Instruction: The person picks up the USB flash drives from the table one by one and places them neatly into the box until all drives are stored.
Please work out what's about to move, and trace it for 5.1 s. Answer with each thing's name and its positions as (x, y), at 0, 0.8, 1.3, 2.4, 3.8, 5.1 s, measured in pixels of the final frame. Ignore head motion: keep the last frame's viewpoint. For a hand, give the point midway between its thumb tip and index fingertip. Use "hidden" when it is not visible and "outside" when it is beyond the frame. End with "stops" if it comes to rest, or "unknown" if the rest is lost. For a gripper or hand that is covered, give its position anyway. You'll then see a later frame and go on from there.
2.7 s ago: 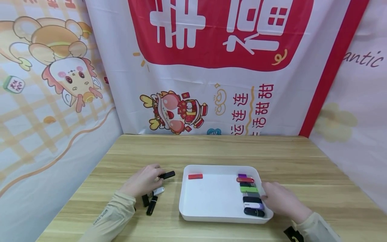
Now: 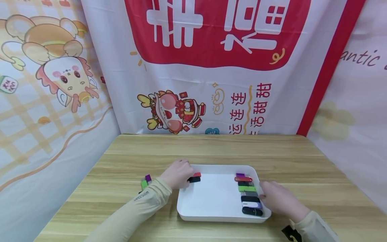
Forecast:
white USB drive: (156, 192) (156, 192) (156, 192) (156, 192) (156, 192) (161, 185)
left hand: (185, 180) (185, 175) (175, 175) (147, 191) (147, 195) (153, 190)

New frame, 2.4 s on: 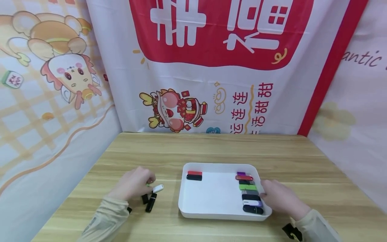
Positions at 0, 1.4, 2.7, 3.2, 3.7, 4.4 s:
white USB drive: (157, 189) (157, 189) (162, 182) (168, 180) (174, 180) (180, 175)
left hand: (149, 187) (149, 192) (155, 187) (161, 183) (166, 183) (173, 177)

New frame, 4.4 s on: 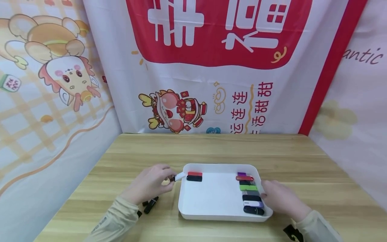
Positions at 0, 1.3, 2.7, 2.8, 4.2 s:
white USB drive: (179, 177) (195, 180) stops
left hand: (173, 179) (187, 183) (187, 179) (184, 177) (148, 201)

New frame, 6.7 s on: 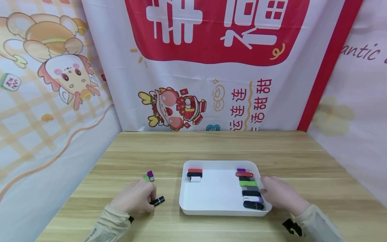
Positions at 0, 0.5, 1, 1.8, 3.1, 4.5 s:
black USB drive with silver band: (157, 202) (157, 200) (158, 197) (168, 182) (189, 177) (192, 183)
left hand: (150, 205) (151, 205) (152, 201) (161, 185) (183, 181) (185, 186)

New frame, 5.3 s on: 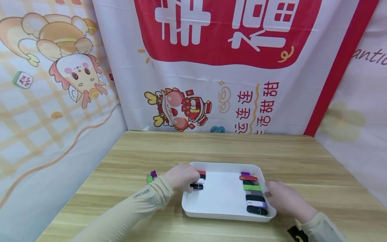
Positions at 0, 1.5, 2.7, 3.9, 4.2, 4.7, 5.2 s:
left hand: (188, 187) (189, 187) (173, 176) (142, 187) (139, 189) (143, 192) (148, 194)

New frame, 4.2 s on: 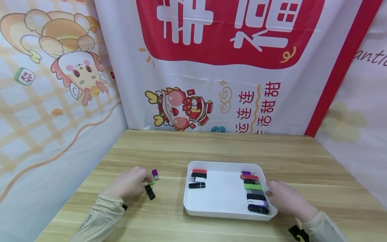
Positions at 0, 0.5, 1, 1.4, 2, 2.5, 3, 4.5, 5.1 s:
flat matte black USB drive: (150, 192) (150, 192) (153, 192) (155, 192) (157, 189) (158, 190) (158, 189) (170, 181) (181, 181)
left hand: (140, 188) (144, 190) (149, 193) (148, 193) (152, 192) (152, 193) (152, 193) (163, 186) (174, 184)

